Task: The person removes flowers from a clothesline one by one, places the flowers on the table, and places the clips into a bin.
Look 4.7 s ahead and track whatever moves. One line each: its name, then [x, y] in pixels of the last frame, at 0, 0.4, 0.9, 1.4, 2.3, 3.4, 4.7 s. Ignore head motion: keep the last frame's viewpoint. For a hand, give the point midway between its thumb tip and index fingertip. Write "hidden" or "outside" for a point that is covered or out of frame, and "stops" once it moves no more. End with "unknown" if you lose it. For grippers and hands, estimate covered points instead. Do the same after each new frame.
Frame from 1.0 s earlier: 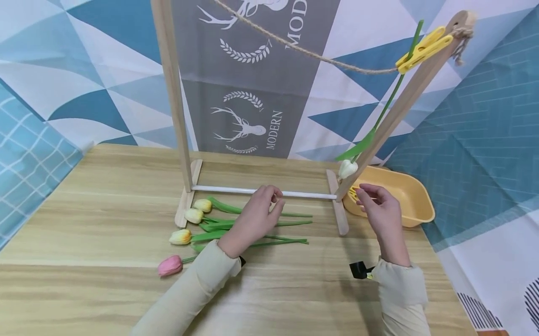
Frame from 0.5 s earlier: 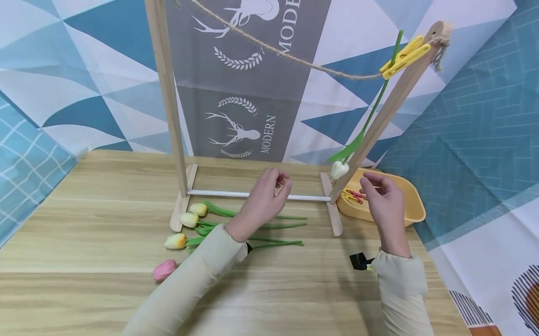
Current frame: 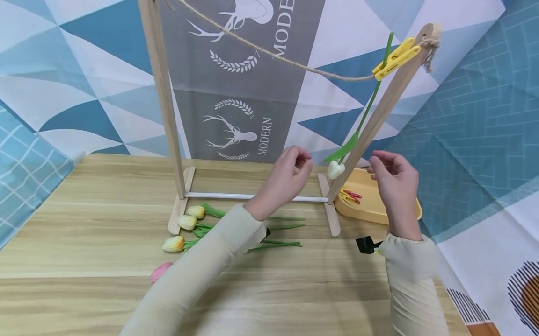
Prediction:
white tulip: [353, 141] [353, 141] [353, 141] [353, 141] [353, 145] [344, 149] [266, 184]
yellow clothespin: [397, 59] [397, 59] [397, 59] [397, 59] [395, 58] [395, 59] [434, 92]
left hand: [306, 160] [324, 143] [349, 123] [369, 103] [381, 85] [380, 86] [327, 170]
right hand: [371, 153] [381, 135] [395, 103] [417, 60] [403, 44] [416, 35] [454, 85]

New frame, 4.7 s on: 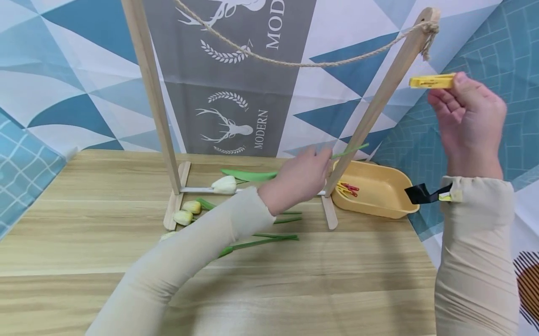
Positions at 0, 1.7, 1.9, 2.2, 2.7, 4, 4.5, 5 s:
white tulip: [261, 178] [205, 264] [205, 264] [209, 267] stops
yellow clothespin: [433, 81] [386, 181] [385, 181] [382, 182] [374, 184] [358, 190] stops
left hand: [323, 164] [252, 257] [254, 258] [257, 259] [252, 263] stops
right hand: [454, 74] [399, 178] [396, 180] [394, 180] [383, 182] [362, 190] [362, 196] unknown

